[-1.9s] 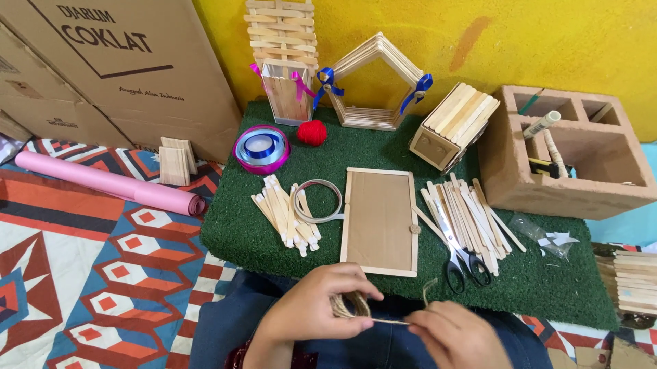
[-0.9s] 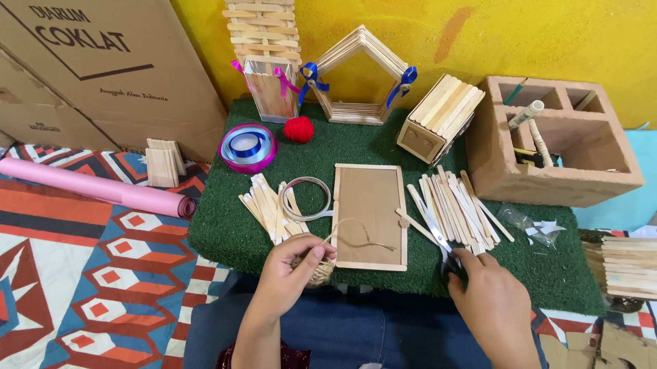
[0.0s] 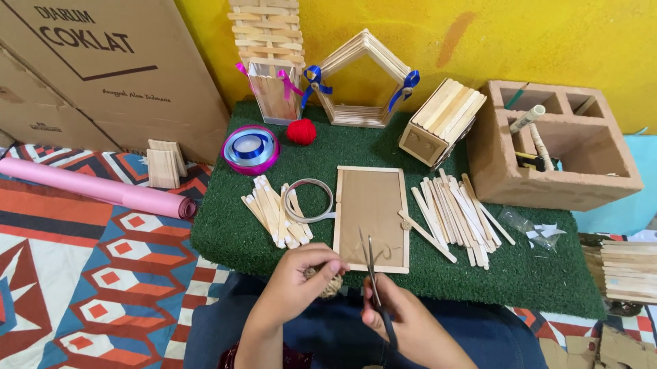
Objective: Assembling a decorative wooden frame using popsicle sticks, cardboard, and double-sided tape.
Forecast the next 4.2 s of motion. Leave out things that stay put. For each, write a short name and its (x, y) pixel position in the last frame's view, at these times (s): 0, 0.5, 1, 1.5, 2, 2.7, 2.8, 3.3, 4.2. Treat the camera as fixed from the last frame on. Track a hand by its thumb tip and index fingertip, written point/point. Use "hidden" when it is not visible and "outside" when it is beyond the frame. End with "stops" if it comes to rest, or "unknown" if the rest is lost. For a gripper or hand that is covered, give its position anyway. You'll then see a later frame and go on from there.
black-handled scissors: (375, 289) (380, 281) (462, 272) (485, 252) (478, 245) stops
roll of jute twine: (326, 282) (328, 284) (322, 271) (327, 274) (330, 273) (333, 245) (333, 240) stops
short piece of jute twine: hidden (384, 258) (401, 266) (401, 266) (397, 273) (390, 282) (393, 278) (383, 268) (377, 265)
left hand: (337, 267)/(344, 271) (341, 271)/(348, 276) (329, 250)/(338, 256) (334, 255)/(345, 259) (336, 254)/(346, 260) (382, 267)/(363, 218) (380, 285)/(392, 255) (361, 265)/(358, 261) (372, 275)/(372, 271)
right hand: (359, 313)/(360, 298) (362, 301)/(379, 301) (435, 296)/(440, 255) (469, 281)/(499, 262) (417, 303)/(414, 291) (422, 285)/(414, 282) (416, 279)/(409, 275) (404, 284)/(402, 281) (381, 277)/(379, 269)

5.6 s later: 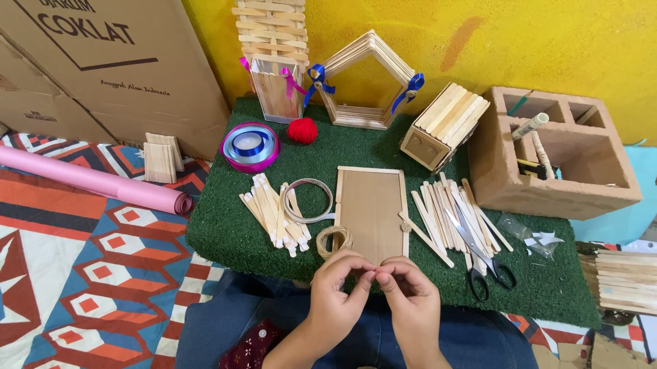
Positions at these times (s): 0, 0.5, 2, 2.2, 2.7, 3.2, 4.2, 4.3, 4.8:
short piece of jute twine: (375, 270) (370, 292) (382, 274) (374, 272) (379, 273) stops
right hand: (378, 276)/(376, 276) (382, 279)/(383, 272) (387, 285)/(390, 279) (380, 286)/(377, 277) (379, 283)/(380, 280) (382, 280)/(379, 275) (385, 286)/(386, 280) (386, 287)/(387, 280) (389, 284)/(389, 265)

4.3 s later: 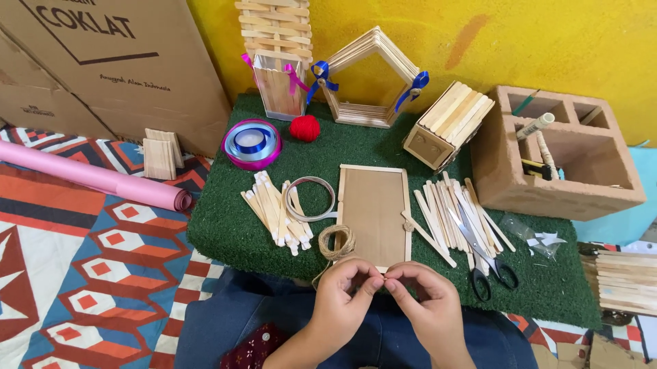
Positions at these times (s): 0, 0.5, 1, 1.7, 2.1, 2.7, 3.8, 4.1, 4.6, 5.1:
short piece of jute twine: (383, 276) (382, 273) (404, 275) (387, 276) (387, 274) (386, 279) (382, 275) (378, 275) (379, 270) (388, 279)
left hand: (383, 282)/(378, 282) (381, 283)/(383, 268) (385, 289)/(387, 278) (376, 283)/(383, 279) (382, 291)/(385, 276) (381, 285)/(382, 280) (374, 283)/(374, 269) (374, 285)/(372, 275) (376, 280)/(370, 268) (385, 286)/(382, 277)
right hand: (388, 287)/(389, 280) (391, 284)/(391, 265) (426, 272)/(429, 263) (398, 282)/(396, 273) (396, 282)/(394, 273) (391, 289)/(391, 283) (390, 290)/(390, 279) (385, 287)/(384, 277) (386, 287)/(384, 277) (390, 285)/(390, 281)

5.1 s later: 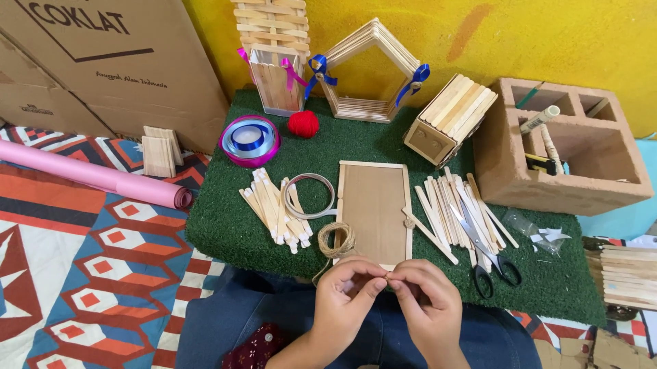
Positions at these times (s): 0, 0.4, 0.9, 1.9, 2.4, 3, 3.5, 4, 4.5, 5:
left hand: (384, 284)/(381, 276) (381, 284)/(379, 281) (383, 280)/(380, 280) (380, 276)/(381, 280) (377, 283)/(376, 281) (381, 282)/(384, 284) (378, 281)/(377, 282) (379, 277)/(387, 280) (379, 280)/(377, 273) (377, 278)/(380, 261)

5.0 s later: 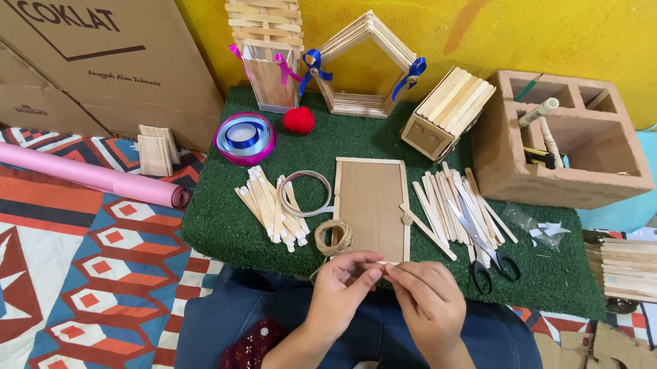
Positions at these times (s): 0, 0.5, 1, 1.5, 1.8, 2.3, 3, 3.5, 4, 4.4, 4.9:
short piece of jute twine: (384, 264) (383, 270) (382, 265) (382, 269) (382, 265) (383, 266) (381, 268) (385, 274) (385, 273) (384, 262) (394, 281)
left hand: (377, 275)/(379, 259) (377, 275)/(377, 270) (377, 272)/(374, 263) (376, 277)/(378, 273) (376, 271)/(374, 264) (375, 270)/(379, 257) (377, 276)/(375, 275) (378, 273)/(381, 274) (382, 285)/(382, 275) (378, 274)/(373, 265) (387, 289)/(384, 275)
right hand: (387, 277)/(390, 268) (387, 279)/(391, 273) (383, 277)/(388, 272) (390, 280)/(388, 272) (388, 279)/(389, 270) (391, 276)/(391, 270) (384, 281)/(388, 273) (391, 279)/(391, 277) (395, 276)/(393, 271) (387, 289)/(391, 281) (397, 290)/(400, 281)

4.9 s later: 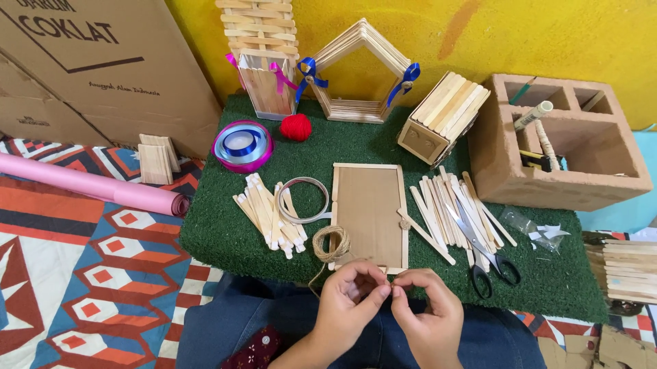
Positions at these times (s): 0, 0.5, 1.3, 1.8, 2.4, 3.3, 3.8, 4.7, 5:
left hand: (385, 294)/(382, 281) (380, 285)/(374, 274) (380, 288)/(372, 275) (382, 298)/(376, 283) (382, 293)/(384, 292) (383, 295)/(380, 293) (387, 295)/(382, 299) (385, 290)/(382, 292) (383, 293)/(386, 291)

